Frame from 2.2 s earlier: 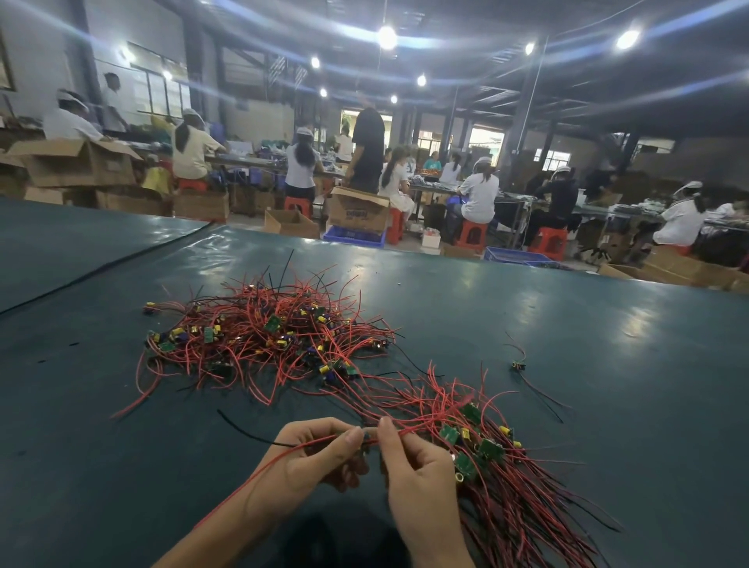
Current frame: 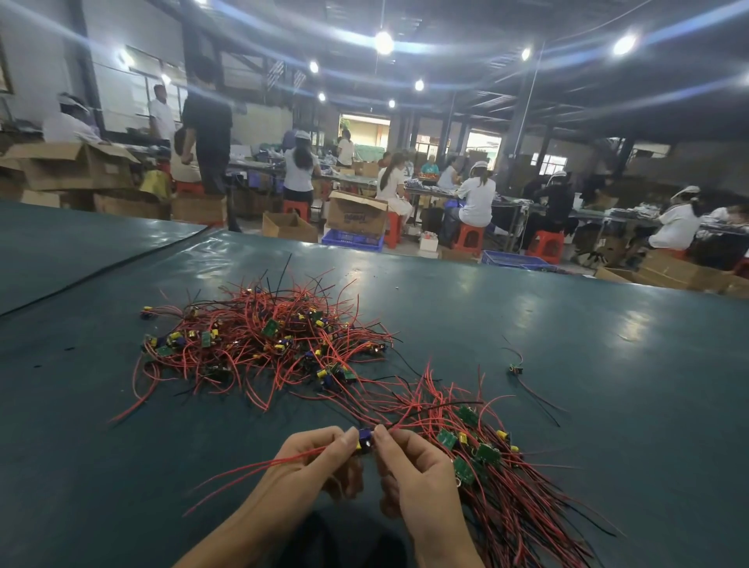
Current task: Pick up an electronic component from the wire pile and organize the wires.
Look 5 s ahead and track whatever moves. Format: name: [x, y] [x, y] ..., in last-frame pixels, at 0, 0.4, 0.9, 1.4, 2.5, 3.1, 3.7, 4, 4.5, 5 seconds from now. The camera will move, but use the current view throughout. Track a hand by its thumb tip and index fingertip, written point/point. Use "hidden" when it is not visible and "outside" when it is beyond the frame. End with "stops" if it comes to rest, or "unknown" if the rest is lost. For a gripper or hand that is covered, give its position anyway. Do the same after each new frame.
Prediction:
small circuit board with red and black wires: hidden [347, 445] [332, 420] [334, 438] [337, 438] [340, 442] [343, 443] [369, 437] [456, 424] [454, 427]

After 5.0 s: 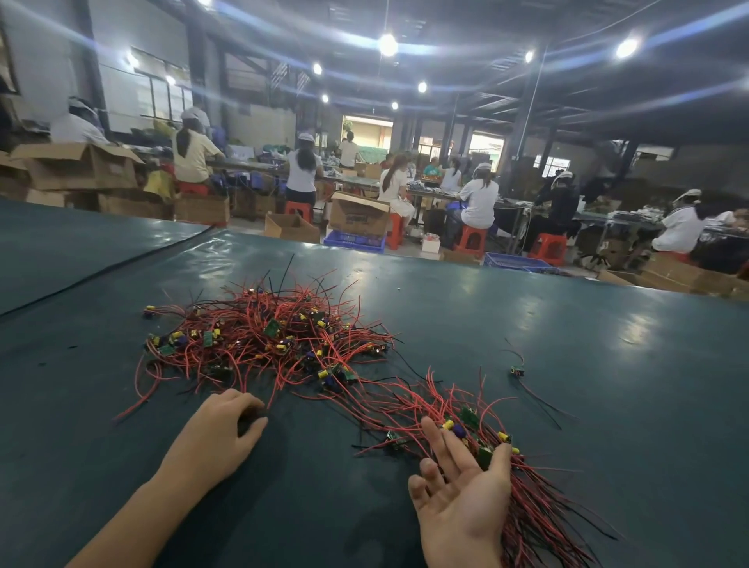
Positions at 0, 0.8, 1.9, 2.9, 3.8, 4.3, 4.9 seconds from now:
small circuit board with red and black wires: hidden [343, 463] hidden [342, 437] [345, 423] [348, 429] [355, 439]
left hand: [266, 418]/[268, 409] [322, 431]/[323, 450] [353, 432]/[349, 500] [345, 424]/[346, 450] [342, 436]/[350, 422] [350, 442]/[353, 435] [357, 448]/[361, 448]
right hand: [508, 439]/[439, 423] [395, 414]/[360, 430] [348, 454]/[326, 463] [337, 458]/[318, 476] [359, 440]/[345, 479] [347, 451]/[339, 487] [366, 452]/[341, 465]

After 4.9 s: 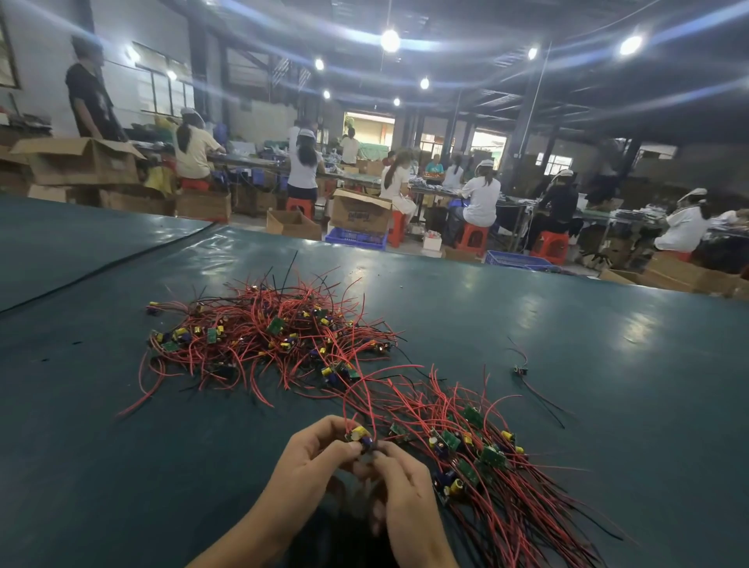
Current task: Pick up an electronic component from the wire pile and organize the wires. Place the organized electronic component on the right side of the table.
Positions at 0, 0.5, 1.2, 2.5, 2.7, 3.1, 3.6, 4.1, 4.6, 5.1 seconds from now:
small circuit board with red and black wires: [360, 437] [365, 453] [366, 462] [316, 433] [321, 438] [351, 456] [359, 463] [326, 445] [360, 452] [364, 468]
left hand: [363, 445]/[367, 445] [364, 436]/[369, 452] [374, 449]/[346, 459] [331, 406]/[317, 457] [335, 413]/[321, 465] [368, 442]/[353, 486] [375, 450]/[354, 495] [347, 430]/[331, 476] [346, 416]/[363, 464] [356, 422]/[373, 473]
right hand: [371, 450]/[346, 462] [375, 433]/[362, 459] [377, 430]/[363, 449] [417, 424]/[441, 482] [420, 422]/[443, 483] [371, 433]/[390, 511] [390, 435]/[397, 473] [421, 417]/[418, 486] [397, 424]/[422, 497] [380, 434]/[381, 485]

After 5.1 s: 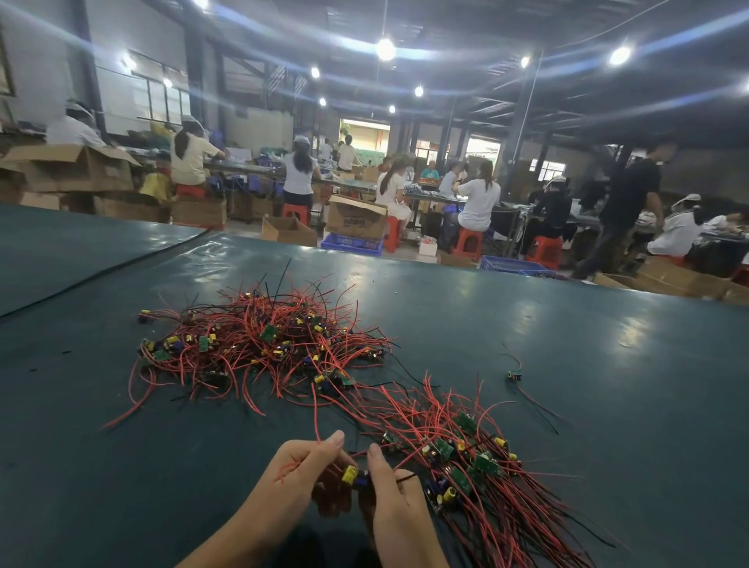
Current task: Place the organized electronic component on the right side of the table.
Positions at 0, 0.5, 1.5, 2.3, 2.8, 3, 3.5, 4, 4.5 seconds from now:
small circuit board with red and black wires: [356, 478] [362, 472] [377, 459] [393, 454] [396, 449] [403, 445] [435, 441] [447, 449] [447, 449]
small green circuit board with red and black wires: [217, 379] [217, 379] [217, 379] [217, 379] [217, 379] [217, 379] [217, 379] [240, 403] [237, 411]
left hand: [347, 431]/[364, 483] [346, 430]/[370, 475] [277, 398]/[294, 409] [277, 432]/[274, 403] [249, 411]/[252, 387] [232, 408]/[237, 407] [243, 416]/[260, 404] [305, 433]/[310, 447] [338, 434]/[355, 468]
right hand: [372, 443]/[372, 495] [384, 433]/[373, 504] [396, 435]/[361, 502] [410, 435]/[375, 497] [414, 434]/[378, 491] [418, 433]/[378, 482] [448, 426]/[413, 427] [397, 430]/[374, 439] [365, 465]/[350, 447]

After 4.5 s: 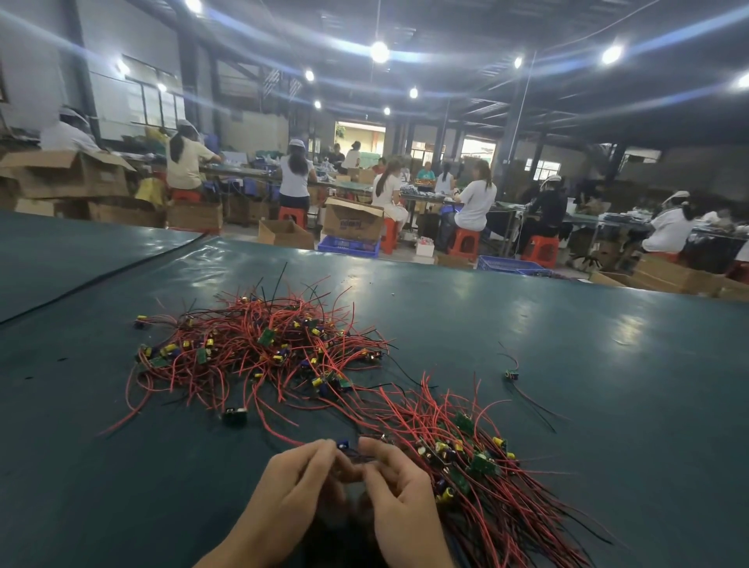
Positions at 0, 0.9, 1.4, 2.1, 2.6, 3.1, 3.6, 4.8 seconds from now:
small circuit board with red and black wires: [342, 449] [309, 423] [303, 407] [353, 467] [342, 460] [320, 446] [306, 442] [325, 474]
left hand: [336, 437]/[354, 471] [303, 411]/[309, 411] [295, 405]/[304, 411] [362, 442]/[369, 476] [353, 443]/[355, 479] [330, 427]/[329, 459] [334, 433]/[308, 455] [367, 474]/[369, 493]
right hand: [364, 468]/[349, 450] [371, 454]/[371, 427] [347, 471]/[384, 414] [365, 442]/[339, 458] [375, 438]/[346, 465] [414, 423]/[373, 469] [400, 431]/[371, 458] [349, 444]/[332, 473]

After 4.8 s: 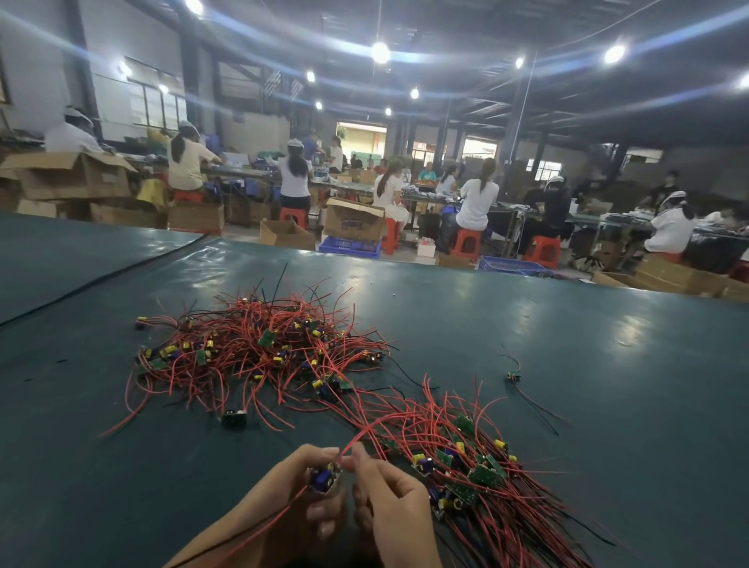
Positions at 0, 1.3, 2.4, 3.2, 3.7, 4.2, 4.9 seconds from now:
small circuit board with red and black wires: [324, 478] [351, 468] [330, 465] [392, 451] [425, 450] [406, 443] [406, 443]
small green circuit board with red and black wires: [234, 418] [234, 418] [234, 418] [234, 418] [234, 418] [281, 422] [348, 472]
left hand: [366, 478]/[369, 497] [365, 461]/[371, 494] [342, 451]/[319, 501] [317, 418]/[331, 460] [265, 434]/[258, 410] [295, 423]/[302, 414] [359, 487]/[370, 442]
right hand: [348, 448]/[330, 476] [361, 441]/[346, 459] [435, 418]/[408, 420] [406, 431]/[385, 484] [439, 445]/[393, 446] [439, 433]/[385, 433] [359, 445]/[338, 465]

